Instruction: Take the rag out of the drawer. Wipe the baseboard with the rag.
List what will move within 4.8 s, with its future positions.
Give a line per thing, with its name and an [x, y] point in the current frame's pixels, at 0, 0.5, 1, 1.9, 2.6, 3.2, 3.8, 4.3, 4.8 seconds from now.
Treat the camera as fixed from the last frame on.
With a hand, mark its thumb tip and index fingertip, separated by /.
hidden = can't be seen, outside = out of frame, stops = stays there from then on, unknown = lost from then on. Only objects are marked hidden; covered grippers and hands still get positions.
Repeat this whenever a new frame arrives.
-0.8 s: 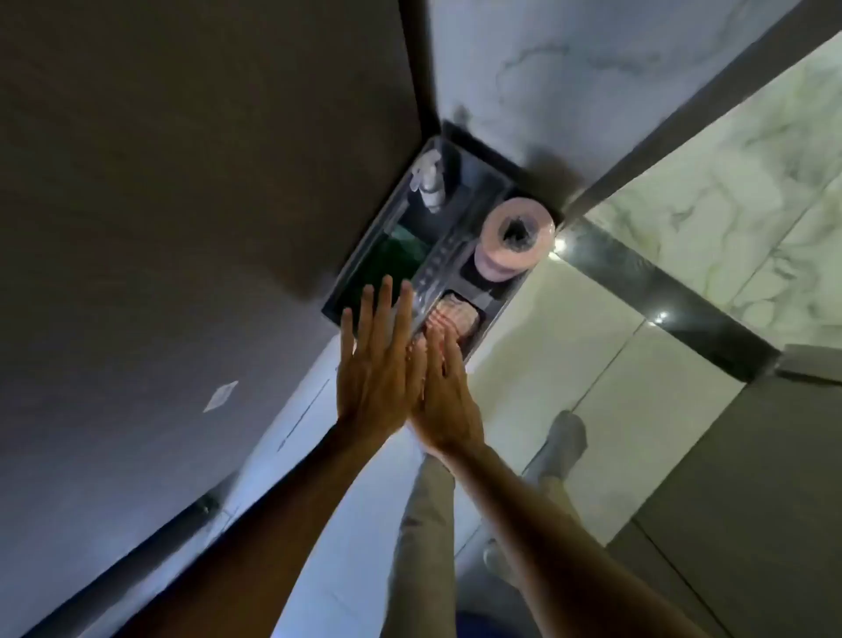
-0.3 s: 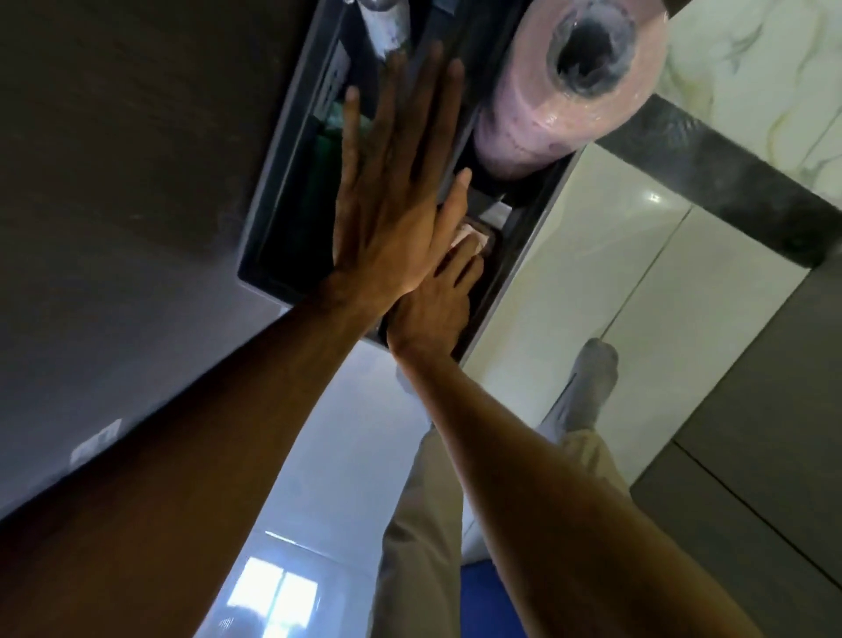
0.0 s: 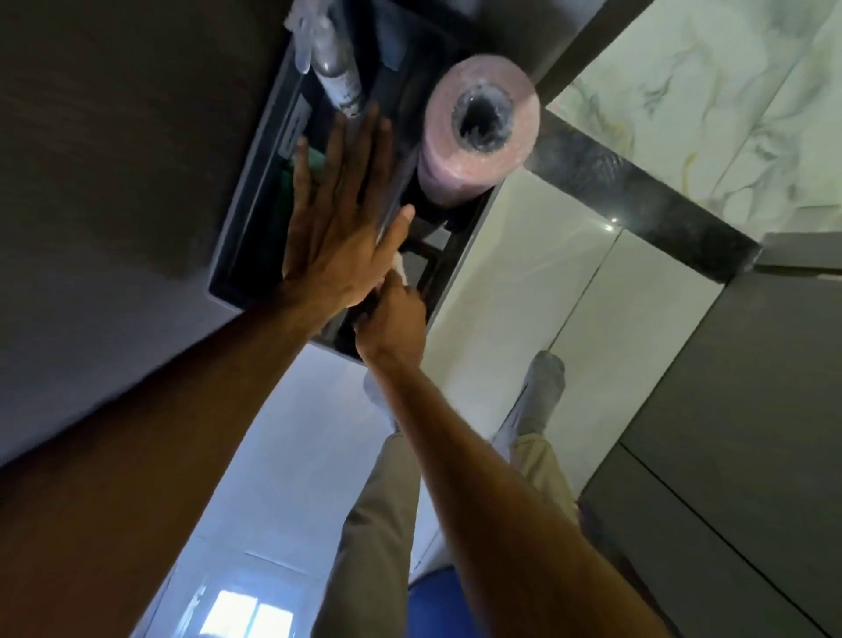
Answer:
red and white striped rag: [397, 270] [723, 295] [630, 195] [635, 195] [591, 197] [590, 169] [573, 128] [599, 159] [634, 198]
left hand: [413, 206]/[376, 119] [644, 310]/[636, 233] [593, 221]/[572, 187] [542, 223]/[541, 189] [536, 222]/[533, 188] [534, 224]/[528, 188] [530, 219]/[517, 184] [534, 220]/[534, 189] [587, 235]/[591, 203]
right hand: [366, 312]/[386, 277] [702, 313]/[691, 287] [625, 204]/[624, 191] [608, 199]/[637, 188] [574, 212]/[591, 183] [575, 186]/[591, 157] [551, 144]/[569, 115] [575, 179]/[601, 152] [614, 215]/[639, 192]

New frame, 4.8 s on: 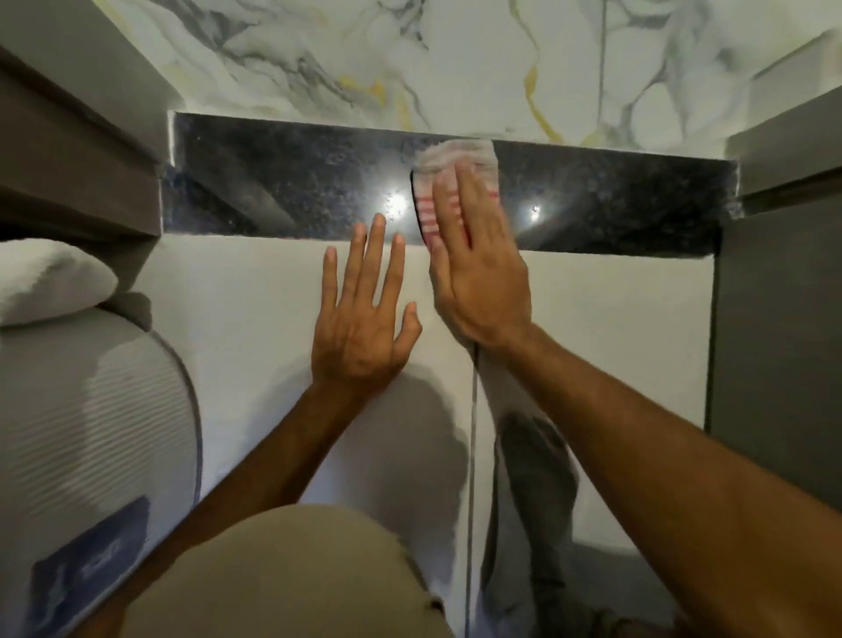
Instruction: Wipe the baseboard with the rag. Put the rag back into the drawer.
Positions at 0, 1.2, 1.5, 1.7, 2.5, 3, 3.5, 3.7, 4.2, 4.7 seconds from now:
red and white striped rag: [455, 188] [651, 205] [614, 214] [685, 201] [528, 229] [369, 225] [263, 210] [268, 135] [337, 362] hidden
left hand: [412, 294]/[392, 233] [464, 294]/[451, 228] [463, 292]/[451, 226] [463, 292]/[452, 225] [435, 285]/[416, 222] [297, 337]/[260, 284] [289, 334]/[236, 288] [292, 335]/[237, 287] [265, 483]/[207, 416] unknown
right hand: [441, 234]/[462, 173] [616, 232]/[663, 187] [595, 255]/[626, 200] [641, 222]/[694, 182] [498, 269]/[531, 211] [360, 274]/[362, 207] [269, 267]/[250, 201] [246, 189]/[249, 115] [332, 413]/[331, 367] unknown

